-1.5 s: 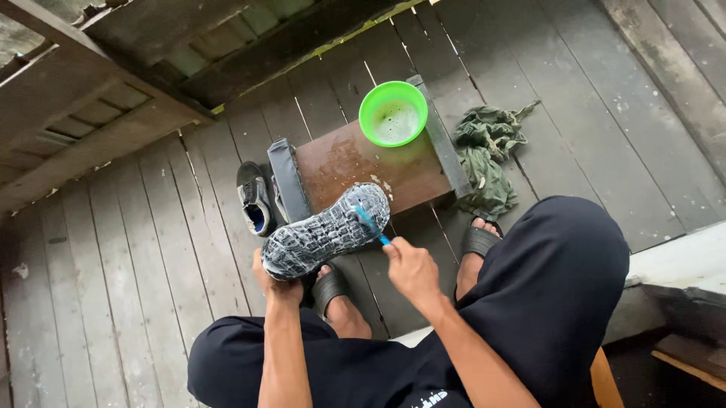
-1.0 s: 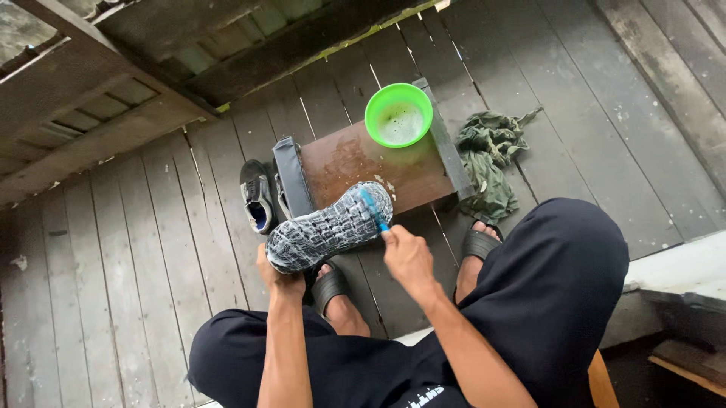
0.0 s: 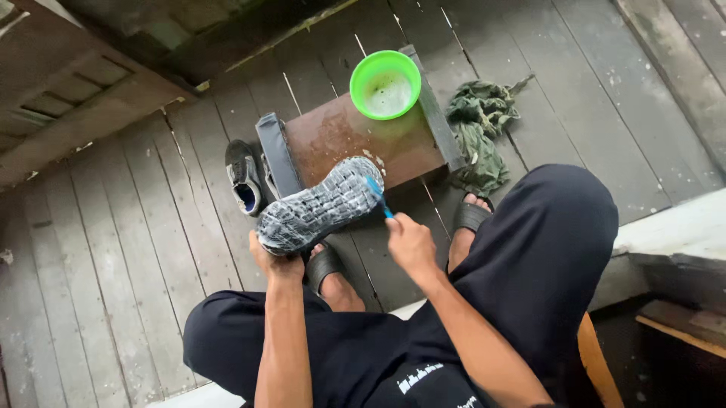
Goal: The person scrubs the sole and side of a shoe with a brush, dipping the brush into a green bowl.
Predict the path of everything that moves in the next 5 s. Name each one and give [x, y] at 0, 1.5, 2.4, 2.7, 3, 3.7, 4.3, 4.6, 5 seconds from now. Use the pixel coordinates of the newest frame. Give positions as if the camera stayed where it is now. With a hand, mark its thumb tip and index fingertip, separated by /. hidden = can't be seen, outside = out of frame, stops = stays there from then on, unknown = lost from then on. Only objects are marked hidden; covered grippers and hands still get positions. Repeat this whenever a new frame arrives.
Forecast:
blue toothbrush: [382, 203] [363, 211] [372, 212] [356, 219] [340, 215] [338, 209] [336, 214] stops
left hand: [247, 219]/[260, 224] [263, 218]/[272, 219] [273, 218]/[283, 217] [271, 227]/[278, 226] [270, 220]/[280, 226] [268, 217]/[281, 220] [270, 218]/[284, 219] [274, 219]/[289, 219] [275, 217]/[290, 217]
right hand: [392, 221]/[392, 230] [373, 228]/[377, 240] [384, 229]/[386, 238] [370, 235]/[374, 245] [357, 236]/[358, 254] [353, 227]/[351, 239] [351, 231]/[358, 242] [360, 232]/[362, 249] [355, 234]/[365, 249]

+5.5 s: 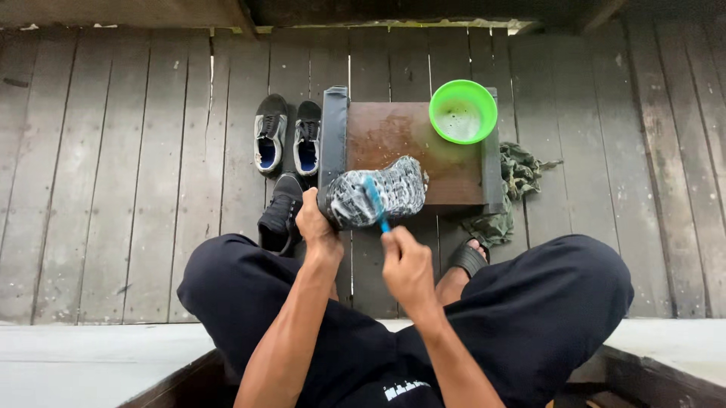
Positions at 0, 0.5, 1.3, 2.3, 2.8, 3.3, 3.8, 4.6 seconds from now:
blue toothbrush: [379, 210] [392, 227] [394, 216] [376, 234] [383, 222] [372, 228] [374, 235] [369, 238]
left hand: [318, 186]/[328, 192] [314, 193]/[311, 208] [318, 188]/[322, 209] [323, 188]/[333, 204] [318, 186]/[331, 199] [319, 184]/[330, 197] [316, 191]/[315, 207] [315, 189]/[327, 200]
right hand: [390, 234]/[388, 253] [399, 249]/[400, 263] [401, 242]/[410, 263] [392, 254]/[385, 270] [394, 248]/[396, 261] [383, 251]/[383, 267] [385, 257]/[393, 271] [381, 260]/[385, 275]

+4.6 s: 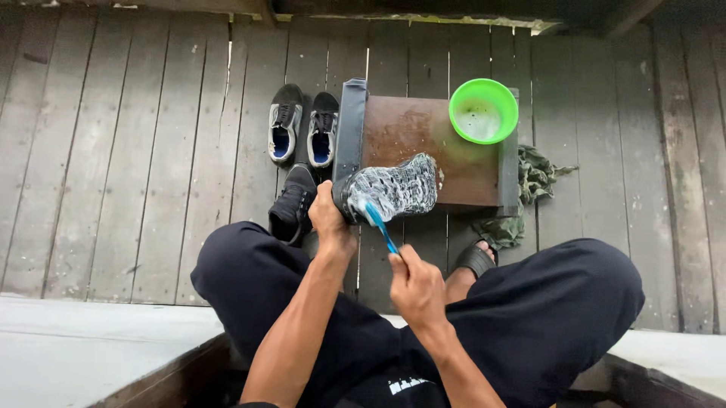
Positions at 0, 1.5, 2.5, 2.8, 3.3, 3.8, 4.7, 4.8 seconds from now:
black shoe with soapy treaded sole: [386, 190] [385, 188] [383, 191] [383, 192] [384, 191] [386, 188] [369, 190] [367, 190]
blue toothbrush: [383, 232] [402, 206] [417, 219] [426, 219] [424, 220] [427, 218] [437, 211] [436, 209]
left hand: [331, 179]/[342, 192] [332, 175]/[336, 184] [332, 178]/[330, 187] [334, 181]/[328, 186] [331, 181]/[330, 184] [337, 175]/[346, 177] [323, 176]/[337, 175] [318, 177]/[332, 177]
right hand: [394, 255]/[398, 270] [412, 228]/[408, 240] [426, 241]/[418, 255] [432, 240]/[425, 256] [435, 240]/[425, 258] [432, 241]/[425, 247] [438, 230]/[431, 243] [439, 230]/[430, 245]

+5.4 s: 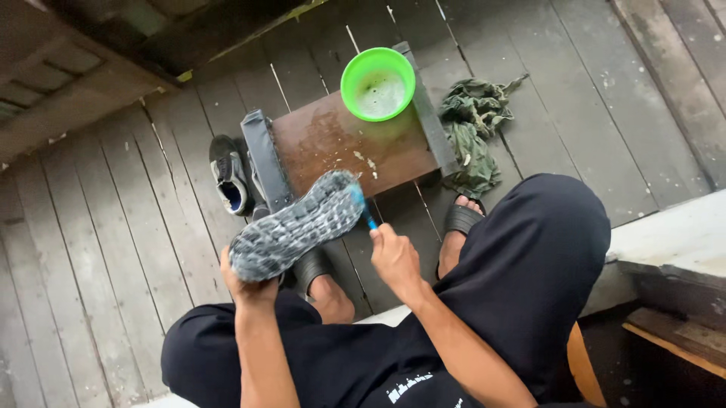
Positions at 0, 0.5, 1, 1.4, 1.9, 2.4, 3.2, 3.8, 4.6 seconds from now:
blue toothbrush: [366, 215] [362, 214] [356, 214] [365, 204] [368, 202] [364, 205] [345, 212] [339, 224] [321, 231]
left hand: [238, 246]/[254, 236] [241, 245]/[257, 235] [247, 242]/[261, 242] [247, 233]/[260, 238] [245, 237]/[258, 239] [239, 233]/[256, 234] stops
right hand: [376, 231]/[379, 243] [374, 230]/[375, 242] [369, 231]/[371, 242] [382, 230]/[371, 215] [383, 230]/[378, 210] [380, 237]/[374, 208] [368, 249]/[351, 218] [370, 266]/[346, 230] [354, 273]/[327, 240]

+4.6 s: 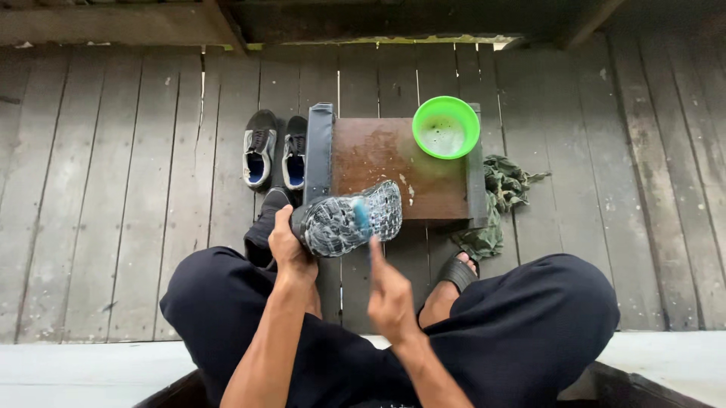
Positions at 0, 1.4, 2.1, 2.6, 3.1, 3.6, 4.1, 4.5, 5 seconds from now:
blue toothbrush: [369, 230] [366, 241] [351, 248] [357, 233] [338, 238] [342, 256] [356, 239] [366, 242] [367, 225]
right hand: [380, 280]/[376, 240] [380, 281]/[376, 250] [370, 290]/[364, 258] [372, 270]/[367, 238] [356, 276]/[347, 244] [366, 292]/[353, 262] [375, 274]/[361, 241] [383, 273]/[371, 241] [380, 266]/[373, 235]

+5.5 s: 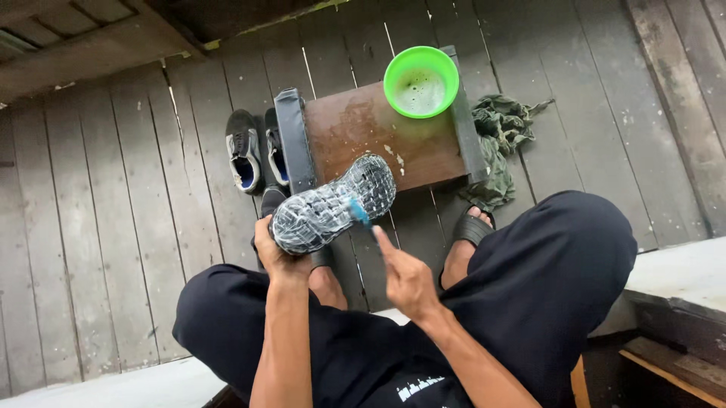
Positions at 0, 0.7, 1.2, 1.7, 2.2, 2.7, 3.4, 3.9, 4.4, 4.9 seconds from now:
black shoe with soapy treaded sole: [332, 206] [330, 199] [333, 201] [330, 209] [322, 212] [320, 210] [312, 209] [312, 210] [308, 208] [306, 205]
blue toothbrush: [370, 223] [380, 213] [393, 203] [388, 194] [368, 203] [376, 206] [370, 185] [386, 190] [383, 200] [396, 200]
left hand: [280, 211]/[286, 216] [273, 203]/[280, 199] [281, 213]/[288, 212] [276, 220]/[284, 223] [267, 217]/[281, 221] [267, 218]/[281, 221] [242, 241]/[256, 241] [244, 236]/[258, 236] [252, 254]/[267, 253] [254, 258]/[268, 257]
right hand: [391, 257]/[376, 228] [398, 251]/[388, 219] [405, 238]/[396, 207] [395, 228]/[388, 197] [384, 236]/[372, 207] [392, 239]/[381, 207] [386, 215]/[375, 185] [394, 221]/[388, 192] [394, 235]/[386, 202] [407, 232]/[403, 202]

